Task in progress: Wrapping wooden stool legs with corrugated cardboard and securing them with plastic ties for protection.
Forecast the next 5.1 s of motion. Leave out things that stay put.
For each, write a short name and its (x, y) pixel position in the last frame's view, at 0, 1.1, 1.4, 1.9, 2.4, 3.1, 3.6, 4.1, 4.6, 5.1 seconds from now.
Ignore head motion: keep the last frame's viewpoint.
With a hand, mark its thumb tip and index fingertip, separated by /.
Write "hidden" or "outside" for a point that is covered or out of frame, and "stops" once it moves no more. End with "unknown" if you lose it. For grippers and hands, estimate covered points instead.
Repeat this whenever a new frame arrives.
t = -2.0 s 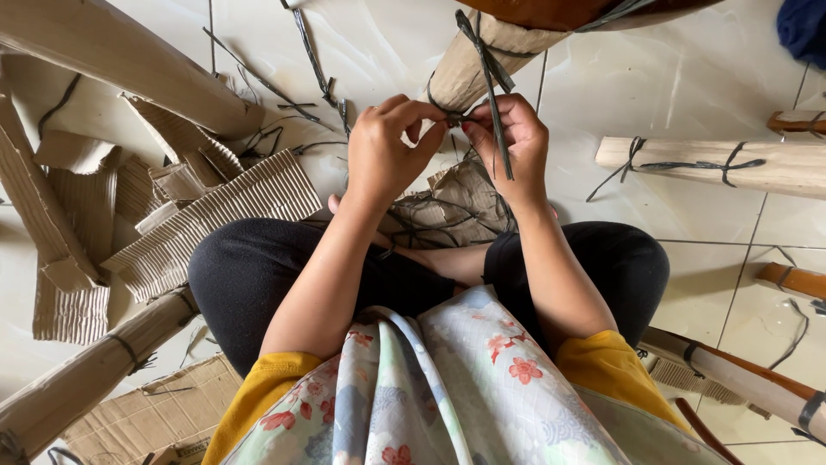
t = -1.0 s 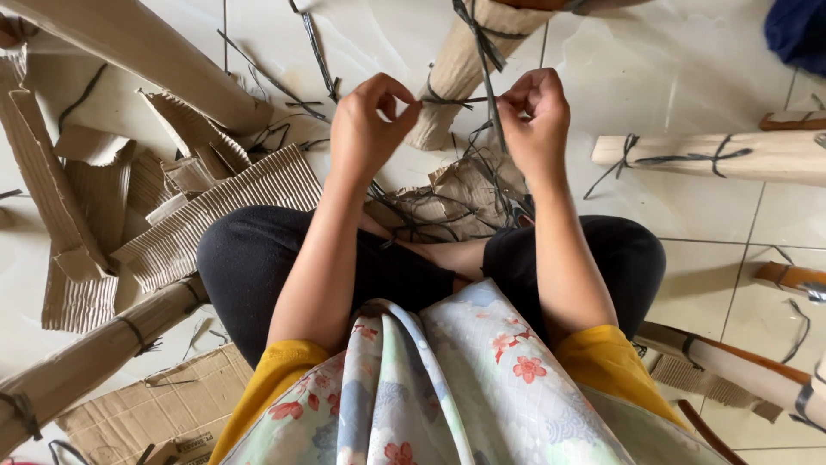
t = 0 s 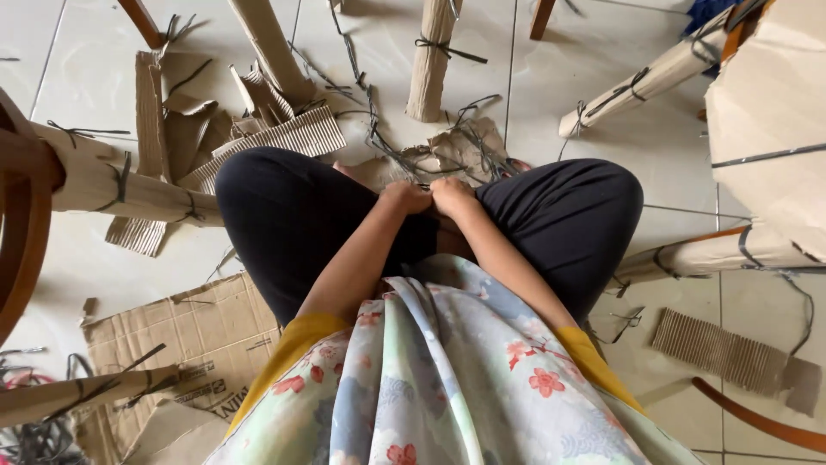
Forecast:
black plastic tie: hidden (425, 132) (435, 115) (459, 88) (438, 63) (424, 76) (417, 100) (428, 98) stops
left hand: (434, 189)/(415, 195) (422, 121)/(416, 131) (407, 95)/(413, 104) (389, 89)/(397, 91) (375, 71)/(374, 63) (399, 71)/(403, 67) (415, 98)/(415, 100) (429, 92)/(425, 101) stops
right hand: (435, 188)/(431, 193) (433, 145)/(438, 141) (465, 129)/(460, 128) (520, 93)/(516, 87) (494, 65)/(493, 55) (450, 71)/(448, 70) (444, 94)/(440, 97) (425, 104)/(427, 102) (429, 97)/(429, 94) (432, 91)/(437, 85)

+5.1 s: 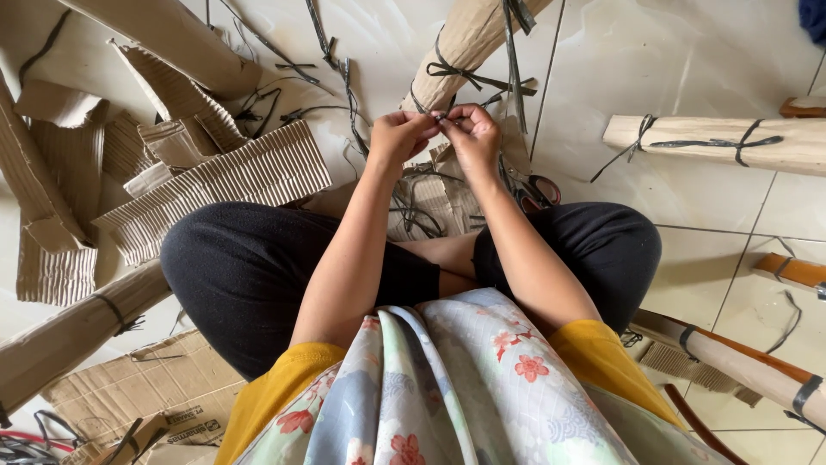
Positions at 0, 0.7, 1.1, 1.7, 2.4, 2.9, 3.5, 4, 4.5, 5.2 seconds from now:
black plastic tie: (436, 116) (428, 109) (424, 110) (425, 114) (421, 120) (428, 106) (428, 106) (419, 112) (434, 98) (434, 101)
left hand: (432, 118)/(425, 124) (433, 114)/(422, 111) (428, 115)/(432, 111) (423, 115)/(430, 112) (404, 105)/(420, 116) (387, 89)/(398, 100) (391, 90)/(403, 102) (396, 91)/(408, 105) (392, 86)/(401, 97) (400, 89)/(413, 99)
right hand: (443, 119)/(450, 113) (442, 114)/(451, 117) (445, 119)/(450, 119) (432, 133)/(430, 131) (447, 154)/(442, 166) (453, 121)/(453, 114) (444, 114)/(447, 111) (433, 153)/(422, 145) (470, 111)/(467, 115) (456, 111)/(455, 112)

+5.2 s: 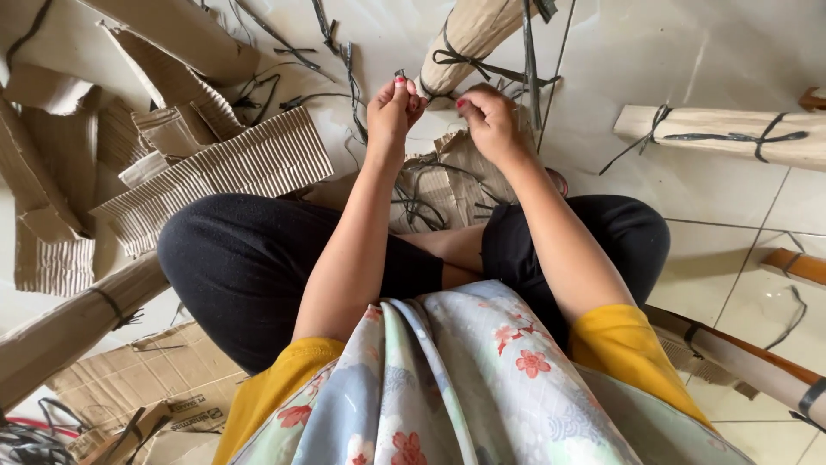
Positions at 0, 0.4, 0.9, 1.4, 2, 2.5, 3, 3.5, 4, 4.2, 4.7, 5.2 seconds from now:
left hand: (402, 81)/(415, 92) (393, 77)/(404, 88) (417, 88)/(425, 94) (440, 102)/(436, 101) (446, 99)/(442, 98) (452, 99)/(447, 101) (445, 99)/(448, 101) (445, 105)/(445, 104) stops
right hand: (460, 104)/(458, 106) (452, 127)/(436, 125) (477, 107)/(455, 111) (461, 109)/(454, 116) (456, 112)/(467, 129) (444, 134)/(451, 146) (458, 100)/(462, 94) (449, 107)/(447, 106) (457, 105)/(458, 103) (455, 104)/(455, 102) (453, 98)/(451, 95) (455, 108)/(471, 89)

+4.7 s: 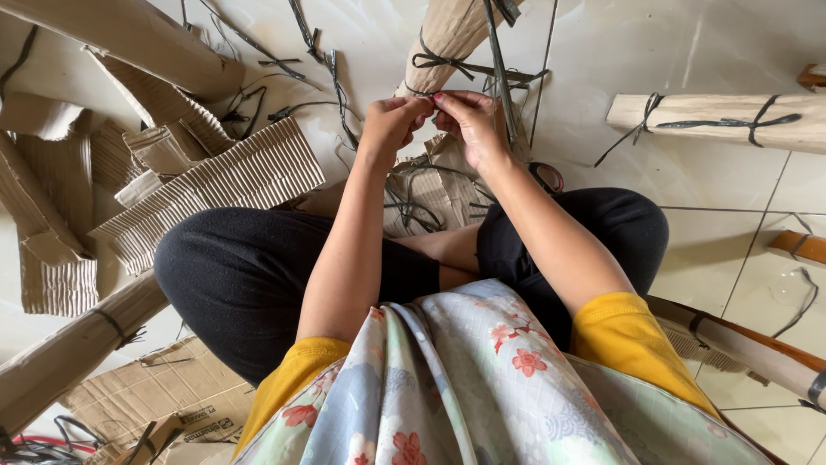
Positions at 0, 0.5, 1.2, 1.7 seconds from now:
right hand: (437, 100)/(436, 97) (441, 110)/(455, 90) (442, 106)/(453, 89) (439, 105)/(445, 94)

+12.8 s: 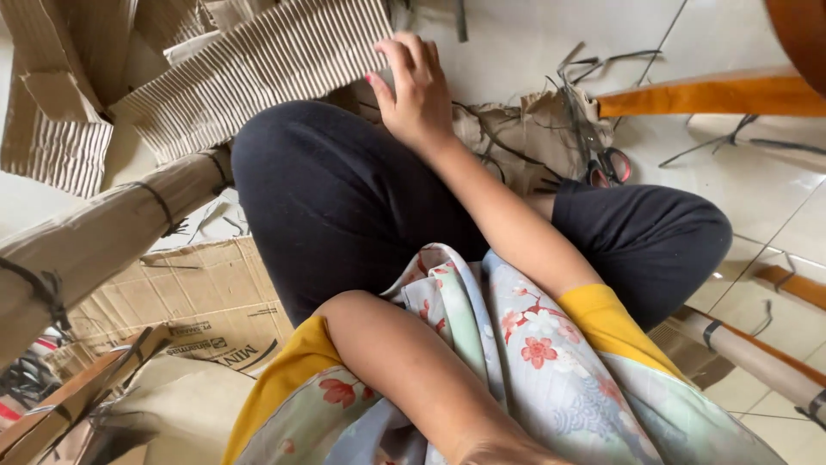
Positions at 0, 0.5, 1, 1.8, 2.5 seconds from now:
long corrugated cardboard strip: (256, 71) (212, 68) (485, 81) outside (776, 126)
right hand: (372, 70)/(378, 47) (374, 61)/outside (553, 135)/(577, 120) outside (754, 113)/outside

